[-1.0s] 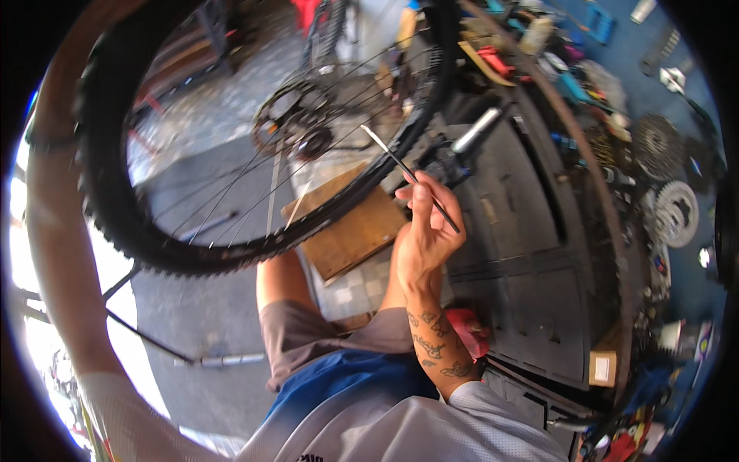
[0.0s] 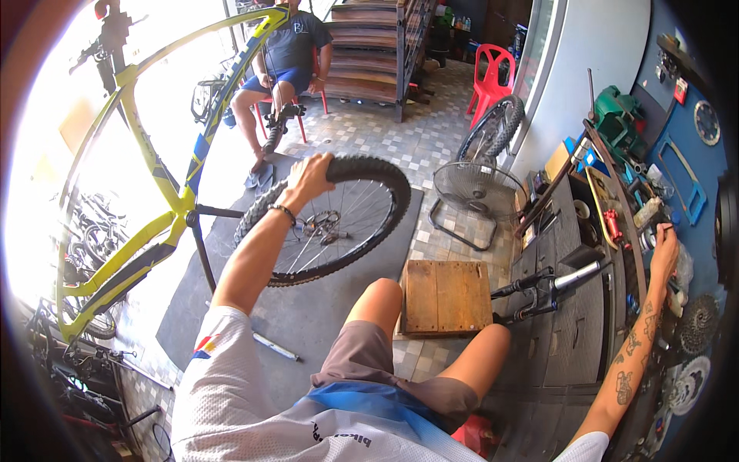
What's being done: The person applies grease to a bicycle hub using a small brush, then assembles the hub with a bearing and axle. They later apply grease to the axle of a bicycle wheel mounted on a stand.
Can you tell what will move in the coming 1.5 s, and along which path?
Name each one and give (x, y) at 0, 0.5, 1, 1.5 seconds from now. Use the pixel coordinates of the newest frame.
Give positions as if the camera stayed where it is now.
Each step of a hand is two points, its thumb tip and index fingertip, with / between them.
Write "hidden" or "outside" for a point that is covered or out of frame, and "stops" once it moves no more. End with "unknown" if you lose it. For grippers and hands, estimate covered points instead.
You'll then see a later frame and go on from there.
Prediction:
bicycle wheel with black knobby tire and brake rotor: (323, 222) (331, 221) (310, 211) (330, 197)
small thin black-handled brush: (663, 229) (669, 225) (681, 230) (636, 245)
left hand: (333, 187)/(332, 159) (339, 186)/(349, 166) (306, 169)/(284, 153) (311, 138)/(325, 91)
right hand: (660, 225)/(662, 227) (664, 222)/(666, 225) (691, 231)/(691, 230) (655, 271)/(650, 254)

